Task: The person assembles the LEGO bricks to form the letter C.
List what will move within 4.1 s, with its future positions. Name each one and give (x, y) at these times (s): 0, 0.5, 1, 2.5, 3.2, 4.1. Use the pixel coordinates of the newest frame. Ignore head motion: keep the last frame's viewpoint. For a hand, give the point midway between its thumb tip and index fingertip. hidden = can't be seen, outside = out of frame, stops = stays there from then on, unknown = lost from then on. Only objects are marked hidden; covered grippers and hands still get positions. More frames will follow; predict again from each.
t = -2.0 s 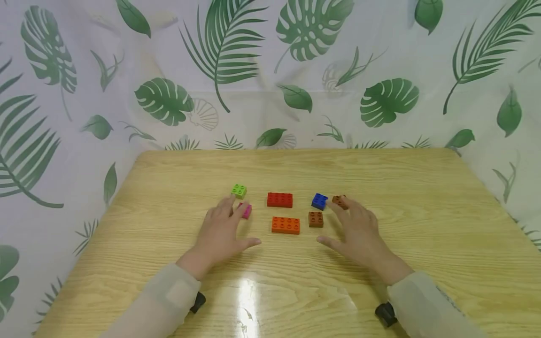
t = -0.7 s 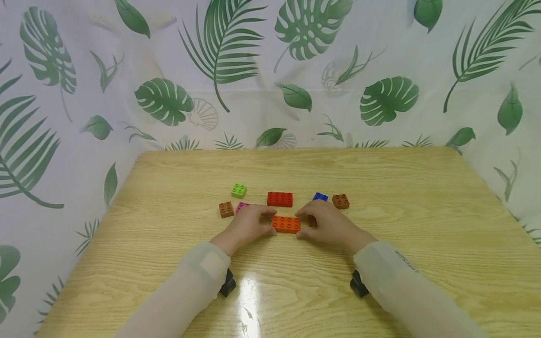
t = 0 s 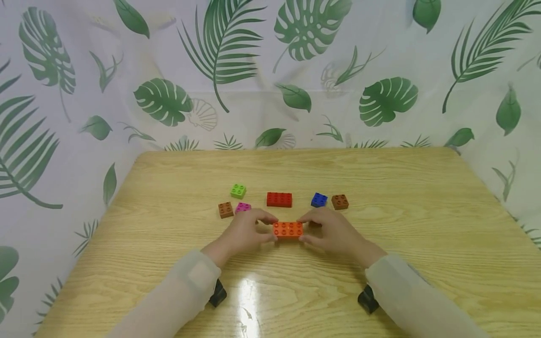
long orange brick: (288, 230) (293, 252) (294, 258) stops
square brown brick: (315, 219) (315, 219) (315, 219) (315, 219) (315, 219) (315, 243)
left hand: (286, 224) (290, 245) (291, 251) stops
right hand: (304, 225) (311, 246) (311, 251) (326, 215) (319, 214) (318, 237)

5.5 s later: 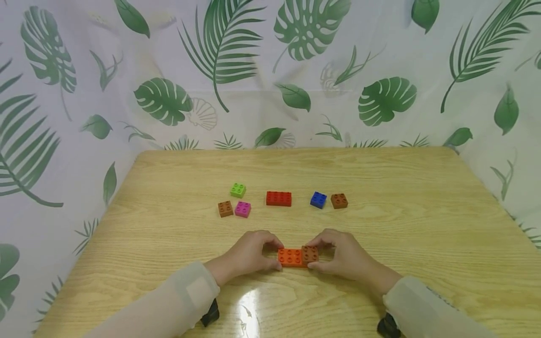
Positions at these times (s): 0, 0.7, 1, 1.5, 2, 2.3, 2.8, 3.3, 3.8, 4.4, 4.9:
square brown brick: (225, 208) (225, 208) (225, 208) (225, 208) (222, 212) (229, 220) (262, 240) (276, 250) (279, 252) stops
left hand: (290, 250) (248, 215) (239, 205) (237, 204) (234, 208) (240, 217) (270, 234) (284, 243) (285, 247) stops

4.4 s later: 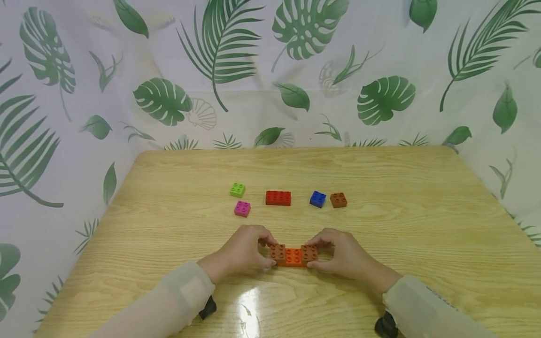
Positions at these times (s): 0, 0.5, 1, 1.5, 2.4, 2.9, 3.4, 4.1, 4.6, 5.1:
square brown brick: (338, 200) (338, 200) (338, 200) (338, 200) (340, 201) (318, 214) (288, 234) (277, 248) stops
right hand: (312, 248) (313, 248) (333, 217) (343, 197) (344, 199) (325, 211) (298, 231) (287, 243) stops

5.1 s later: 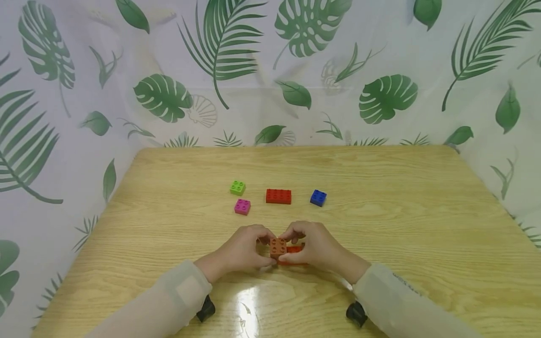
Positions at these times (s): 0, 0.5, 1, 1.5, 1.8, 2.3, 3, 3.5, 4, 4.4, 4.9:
square pink brick: (243, 207) (243, 207) (243, 207) (243, 207) (243, 207) (245, 212) (264, 230) (276, 241) stops
left hand: (284, 246) (270, 232) (251, 205) (252, 201) (253, 202) (255, 208) (271, 226) (283, 236) stops

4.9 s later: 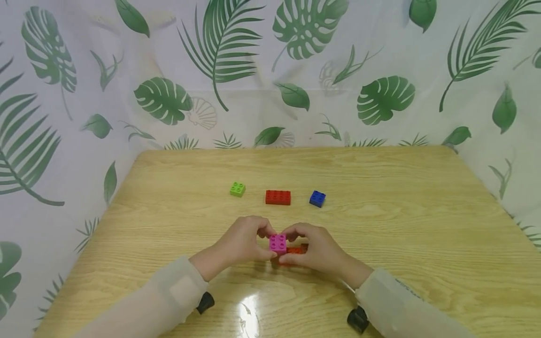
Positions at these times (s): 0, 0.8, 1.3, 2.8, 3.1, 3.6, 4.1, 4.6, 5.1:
square lime green brick: (238, 189) (238, 189) (238, 189) (238, 190) (238, 191) (242, 198) (257, 212) (274, 230) (278, 238)
left hand: (284, 240) (284, 239) (255, 211) (248, 186) (248, 189) (252, 194) (266, 208) (281, 226) (285, 233)

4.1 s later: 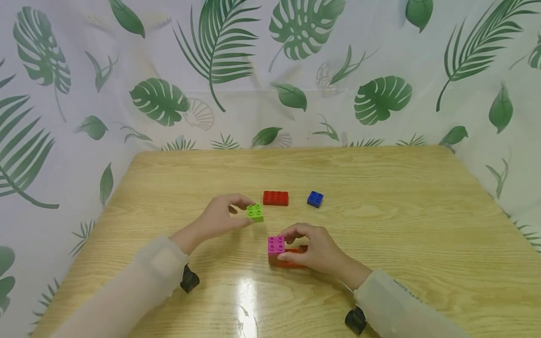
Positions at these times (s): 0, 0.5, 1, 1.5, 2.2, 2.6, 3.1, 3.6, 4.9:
square lime green brick: (254, 213) (271, 232) (275, 239) (276, 240) (276, 241) (276, 241) (277, 241) (276, 242) hidden
long red brick: (276, 198) (276, 198) (276, 198) (276, 198) (276, 198) (276, 198) (276, 198) (275, 198) (294, 201)
left hand: (264, 209) (278, 227) (283, 234) stops
right hand: (287, 241) (288, 241) (288, 242) (288, 242) (288, 242) (298, 221) (292, 196) (288, 193) (303, 199)

